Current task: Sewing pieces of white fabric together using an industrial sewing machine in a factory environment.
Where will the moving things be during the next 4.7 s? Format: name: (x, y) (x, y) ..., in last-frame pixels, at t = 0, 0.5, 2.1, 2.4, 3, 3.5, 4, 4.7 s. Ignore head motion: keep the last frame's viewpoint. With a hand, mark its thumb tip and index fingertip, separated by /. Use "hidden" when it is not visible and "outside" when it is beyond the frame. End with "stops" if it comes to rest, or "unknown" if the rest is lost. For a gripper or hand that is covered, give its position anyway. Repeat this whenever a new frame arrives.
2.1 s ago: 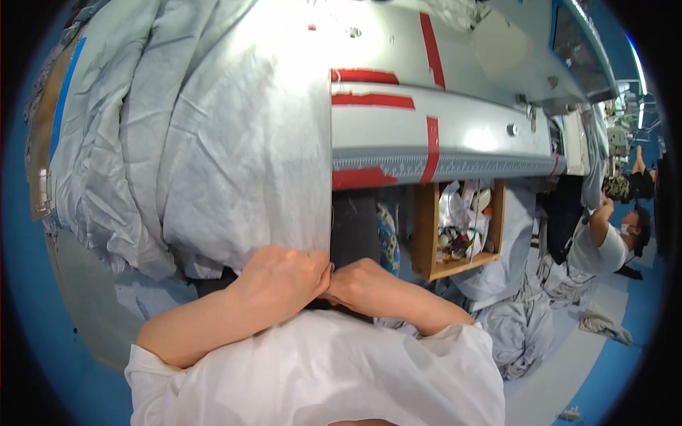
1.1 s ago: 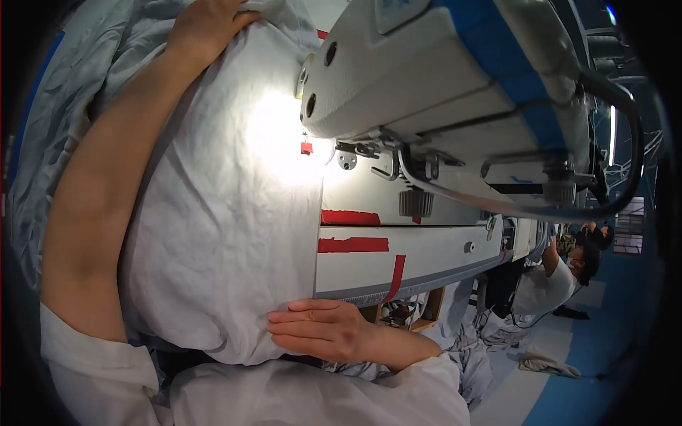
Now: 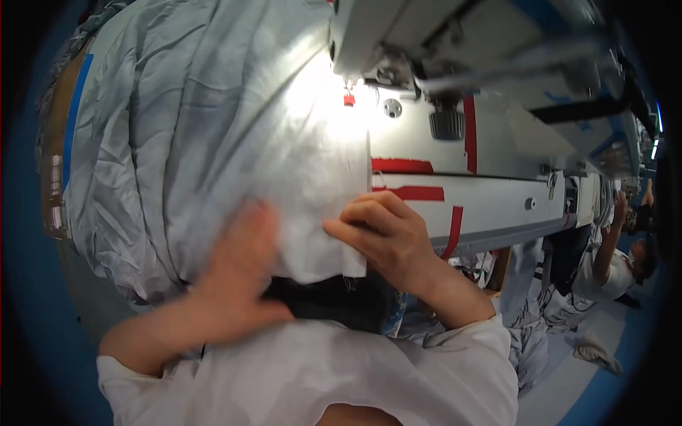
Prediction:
large pale gray-white fabric: (218, 154) (232, 161) (233, 118) (235, 113) (227, 120) (227, 120) (224, 167) (197, 214)
left hand: (288, 316)/(291, 239) (318, 247)/(322, 227) (349, 192)/(356, 186) (357, 188)/(364, 180) (364, 171)/(377, 160) (360, 150)/(370, 141) (167, 175)/(152, 164) (107, 185)/(94, 166)
right hand: (358, 238)/(333, 226) (355, 239)/(355, 221) (382, 197)/(382, 190) (387, 195)/(384, 184) (396, 174)/(389, 165) (409, 160)/(407, 149) (365, 311)/(353, 297) (318, 360)/(305, 334)

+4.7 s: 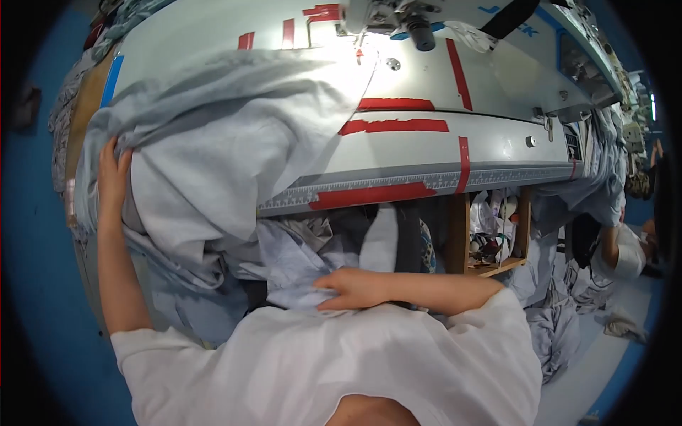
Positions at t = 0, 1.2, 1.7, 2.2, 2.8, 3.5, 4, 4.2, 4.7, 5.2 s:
large pale gray-white fabric: (208, 170) (179, 271) (323, 220) (287, 161) (308, 159) (295, 137) (272, 153) (272, 153) (272, 153) (281, 192)
long white fabric ribbon: (471, 37) (471, 37) (471, 37) (471, 37) (471, 37) (474, 45) (412, 86) (403, 96) (460, 114) (395, 73)
left hand: (127, 149)/(116, 134) (89, 349)/(92, 346) (244, 151)/(236, 124) (205, 94)/(207, 82) (320, 171)/(342, 130) (343, 192)/(355, 147) (410, 114)/(411, 110) (405, 132)/(401, 125) (251, 171)/(207, 143) (214, 210)/(209, 191)

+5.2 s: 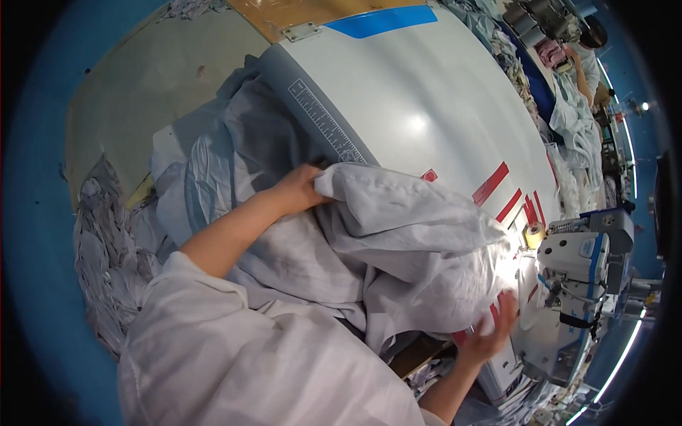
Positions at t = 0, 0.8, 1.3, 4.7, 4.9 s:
large pale gray-white fabric: (373, 240) (325, 267) (293, 257) (418, 240) (421, 232)
long white fabric ribbon: (529, 293) (530, 316) stops
left hand: (343, 200)/(347, 177) (270, 334)/(280, 320) (213, 170)/(209, 169) (393, 234)/(482, 201) (410, 197)/(421, 172)
right hand: (485, 313)/(505, 296) (449, 316)/(454, 306) (440, 314)/(442, 300) (480, 300)/(492, 286) (484, 299)/(500, 283)

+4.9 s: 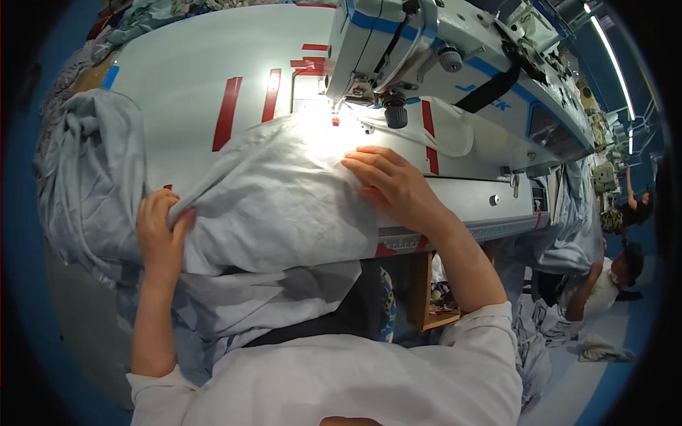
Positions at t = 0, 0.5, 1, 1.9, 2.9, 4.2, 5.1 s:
large pale gray-white fabric: (250, 208) (254, 191) (244, 188) (251, 175) (256, 173) (255, 142) (233, 177)
long white fabric ribbon: (451, 144) (451, 144) (451, 144) (451, 144) (451, 144) (437, 146) (408, 128)
left hand: (189, 212)/(173, 192) (198, 127)/(190, 126) (217, 85)/(213, 80) (310, 135)/(326, 74) (294, 107)/(317, 66) (308, 179)/(325, 172) (308, 173)/(322, 165)
right hand: (359, 192)/(348, 165) (340, 181)/(340, 165) (329, 187)/(334, 170) (339, 179)/(343, 154) (341, 176)/(342, 150) (415, 142)/(418, 133) (407, 136)/(420, 129)

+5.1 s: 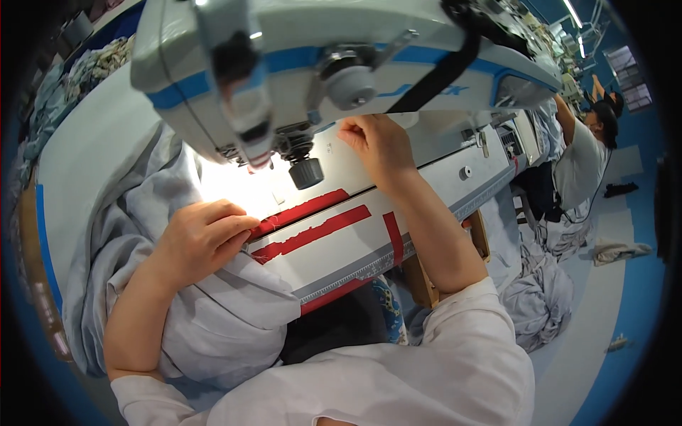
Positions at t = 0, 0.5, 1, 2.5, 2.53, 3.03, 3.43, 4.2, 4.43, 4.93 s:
large pale gray-white fabric: (176, 272) (168, 266) (153, 267) (151, 245) (151, 245) (158, 228) (194, 293) (196, 272) (194, 275) (193, 262)
long white fabric ribbon: (336, 130) (333, 137) hidden (427, 160) (429, 160) (452, 186) (436, 159) stops
short white fabric tie: hidden hidden hidden (292, 214) (289, 206) (271, 186) (270, 189) (269, 194) (275, 187) hidden
left hand: (244, 236)/(252, 225) (251, 240)/(263, 227) (272, 251)/(275, 240) (275, 241)/(280, 224) (265, 233)/(275, 212) (237, 219)/(258, 192) (231, 220)/(253, 200) (232, 219)/(253, 195) (236, 213)/(257, 190) (232, 198)/(249, 182)
right hand: (338, 138)/(349, 125) (343, 137)/(352, 132) (289, 252)/(281, 235) (317, 210)/(303, 200) (321, 191)/(311, 185) (355, 147)/(363, 142) (320, 216)/(325, 170) (304, 206)/(302, 197) (313, 202)/(304, 195) (309, 157)/(303, 137)

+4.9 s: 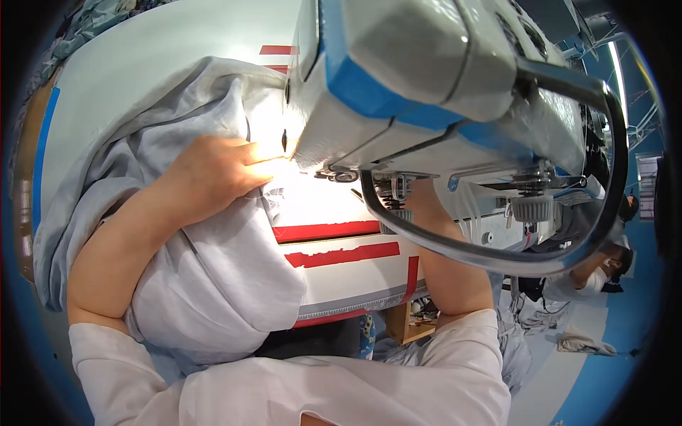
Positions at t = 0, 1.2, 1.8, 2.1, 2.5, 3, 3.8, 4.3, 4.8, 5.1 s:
large pale gray-white fabric: (192, 240) (179, 248) (204, 268) (205, 277) (215, 290) (226, 300) (242, 330) (247, 277) (245, 222) (245, 210)
short white fabric tie: hidden (231, 154) (216, 175) (268, 221) hidden hidden hidden (275, 71) (290, 39) (290, 28)
left hand: (257, 180)/(282, 170) (138, 199)/(120, 148) (105, 251)/(98, 249) (101, 300)/(96, 289) (274, 345)/(255, 350) (229, 362)/(226, 367) (296, 245)/(295, 233) (249, 146)/(235, 142) (252, 73)/(240, 68) (258, 49)/(247, 45)
right hand: (350, 167)/(351, 142) (307, 351)/(297, 329) (260, 376)/(242, 341) (250, 372)/(249, 359) (268, 380)/(273, 358) (272, 349)/(276, 351) (300, 353)/(287, 350) (312, 347)/(302, 341) (314, 320)/(302, 314) (316, 297)/(306, 292)

